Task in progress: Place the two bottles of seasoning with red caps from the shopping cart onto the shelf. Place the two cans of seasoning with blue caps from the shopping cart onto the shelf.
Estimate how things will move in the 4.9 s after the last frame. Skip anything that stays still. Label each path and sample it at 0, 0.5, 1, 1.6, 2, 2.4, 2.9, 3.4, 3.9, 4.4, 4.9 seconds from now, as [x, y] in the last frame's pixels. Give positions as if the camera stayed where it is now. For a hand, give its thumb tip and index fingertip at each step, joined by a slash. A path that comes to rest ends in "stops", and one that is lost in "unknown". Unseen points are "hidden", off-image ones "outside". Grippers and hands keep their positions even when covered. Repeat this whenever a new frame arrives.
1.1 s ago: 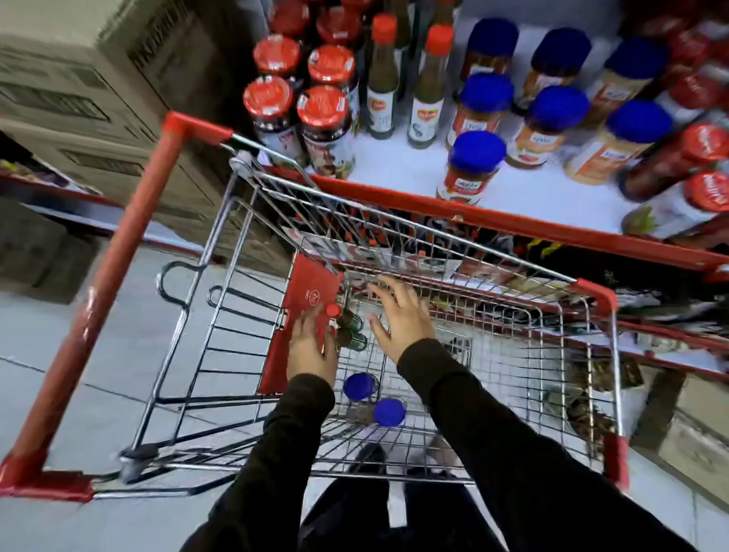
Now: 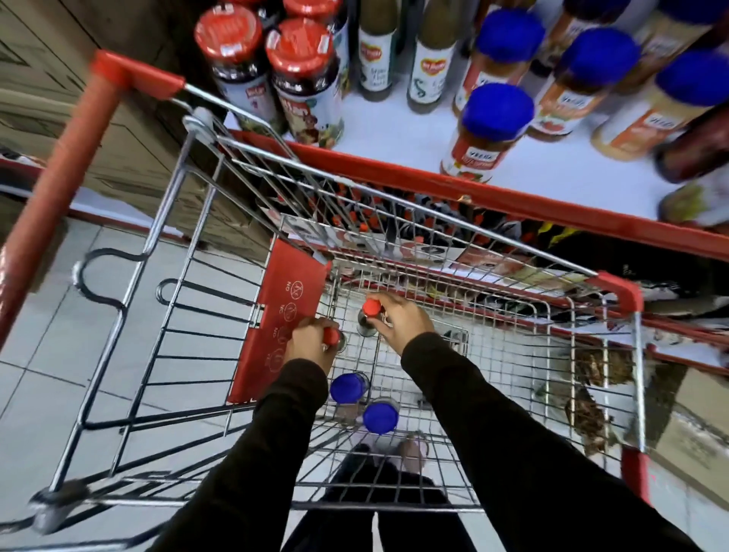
red-capped green sauce bottle: [334, 339] [339, 308] [347, 136] [370, 108] stops
red-capped green sauce bottle: [368, 319] [401, 296] [423, 144] [429, 114] stops
blue-lidded seasoning jar: [350, 389] [350, 389] [350, 389] [350, 389] [350, 389] [350, 389] [350, 389] [357, 389] [360, 373] [427, 357] [554, 281]
blue-lidded seasoning jar: [380, 415] [380, 415] [380, 415] [380, 415] [380, 415] [380, 415] [380, 415] [377, 417] [406, 388] [512, 382] [697, 304]
left hand: [333, 346]/[333, 330] [329, 314]/[321, 275] [343, 89]/[327, 24] [373, 56]/[370, 8] [375, 70]/outside [382, 223]/[380, 172] [358, 381]/[367, 350] [349, 404]/[356, 374] [352, 388]/[366, 361] [437, 387]/[434, 343] [557, 313]/[564, 249]
right hand: [372, 318]/[370, 294] [404, 297]/[413, 262] [437, 104]/[467, 59] [440, 64]/[454, 35] [458, 70]/[484, 19] [464, 214]/[494, 158] [400, 400]/[398, 359] [387, 416]/[380, 404] [401, 408]/[405, 373] [491, 412]/[506, 359] [668, 337]/[668, 268]

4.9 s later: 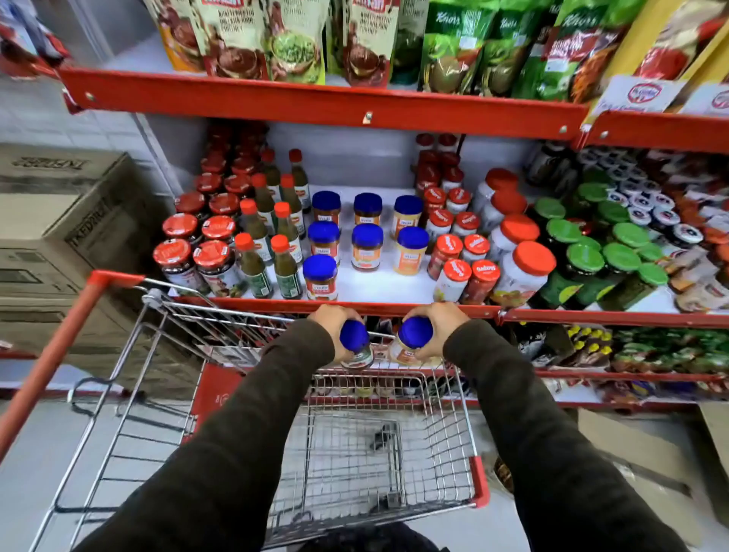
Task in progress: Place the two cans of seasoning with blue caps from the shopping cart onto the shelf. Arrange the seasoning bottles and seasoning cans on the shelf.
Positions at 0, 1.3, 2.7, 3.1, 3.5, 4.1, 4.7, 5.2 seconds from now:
red-capped green sauce bottle: [286, 270] [286, 270] [283, 270] [281, 269] [277, 269] [272, 270] stops
blue-lidded seasoning jar: [355, 344] [371, 280] [367, 274] stops
blue-lidded seasoning jar: [411, 339] [413, 279] [404, 279] stops
left hand: [357, 359]/[360, 326] [372, 285]/[373, 253] [241, 246]/[242, 233] [247, 246]/[240, 229] [239, 249]/[235, 237] [246, 250]/[235, 238] [240, 254]/[236, 236] [253, 261]/[243, 231]
right hand: [410, 359]/[409, 325] [411, 280]/[408, 258] [272, 252]/[268, 240] [265, 250]/[277, 230] [272, 249]/[276, 237] [263, 255]/[272, 239] [267, 253]/[275, 245] [307, 257]/[320, 235]

